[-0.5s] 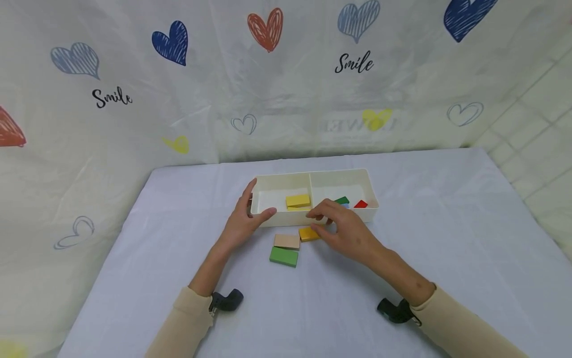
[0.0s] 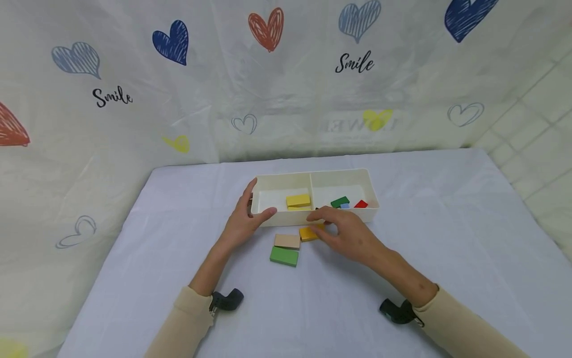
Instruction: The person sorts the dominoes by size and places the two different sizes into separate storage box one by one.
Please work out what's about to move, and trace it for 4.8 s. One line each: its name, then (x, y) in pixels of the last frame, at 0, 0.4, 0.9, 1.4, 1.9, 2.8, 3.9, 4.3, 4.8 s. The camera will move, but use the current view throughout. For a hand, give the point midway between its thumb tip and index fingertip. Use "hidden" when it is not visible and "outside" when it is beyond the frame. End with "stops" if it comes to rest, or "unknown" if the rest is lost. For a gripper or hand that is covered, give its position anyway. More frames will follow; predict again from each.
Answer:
orange domino: (310, 234) (311, 234) (314, 243) (315, 244) (314, 243) (311, 229) (310, 213) (310, 209) (309, 203)
right hand: (317, 228) (316, 237) (320, 246) (320, 250) (318, 248) (314, 233) (314, 217) (313, 213) (313, 206)

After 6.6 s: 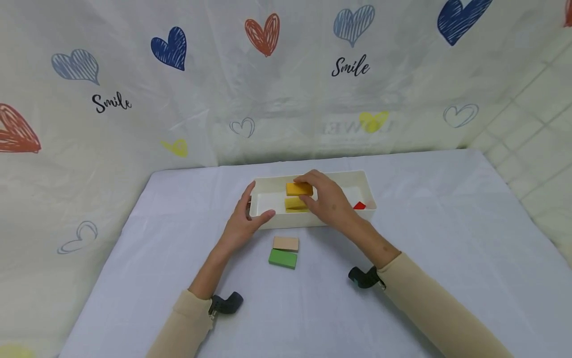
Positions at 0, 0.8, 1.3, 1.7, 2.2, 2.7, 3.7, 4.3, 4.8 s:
right hand: (304, 190) (304, 183) (301, 184) (302, 183) (302, 182) (302, 181) (308, 188) (307, 202) (306, 209)

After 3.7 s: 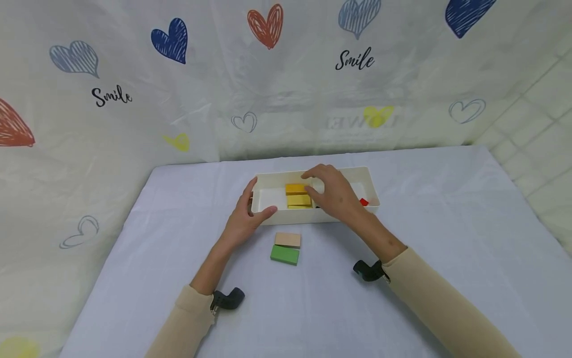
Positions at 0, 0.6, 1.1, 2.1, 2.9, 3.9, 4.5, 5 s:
right hand: (311, 184) (310, 198) (309, 205) (308, 223) (303, 235) (302, 248) stops

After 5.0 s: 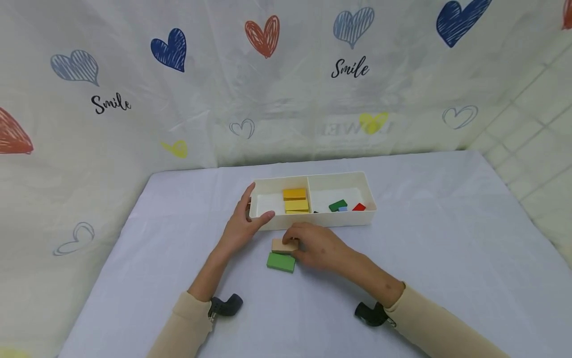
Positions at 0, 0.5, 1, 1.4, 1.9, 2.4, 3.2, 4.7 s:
natural wood domino: (284, 246) (284, 242) (284, 237) (286, 232) (288, 222) (291, 208) (289, 197) (277, 195)
right hand: (296, 250) (295, 247) (296, 243) (298, 238) (300, 228) (301, 214) (300, 204) (287, 200)

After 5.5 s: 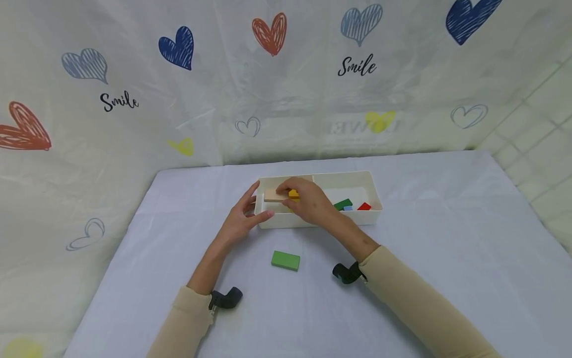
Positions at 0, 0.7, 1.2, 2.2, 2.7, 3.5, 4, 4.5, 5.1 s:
right hand: (287, 199) (283, 195) (289, 194) (297, 207) (297, 215) (296, 231) (293, 239) (292, 246) (291, 257)

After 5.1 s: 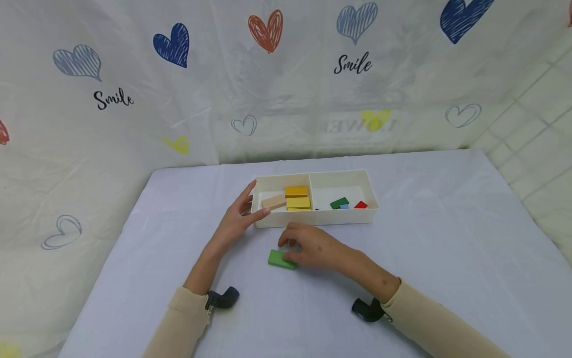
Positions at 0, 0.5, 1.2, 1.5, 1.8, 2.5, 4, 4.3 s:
large green domino: (282, 260) (282, 259) (284, 258) (285, 254) (285, 250) (286, 239) (291, 210) (288, 205)
right hand: (288, 255) (285, 262) (289, 262) (289, 257) (288, 254) (291, 243) (294, 213) (292, 208)

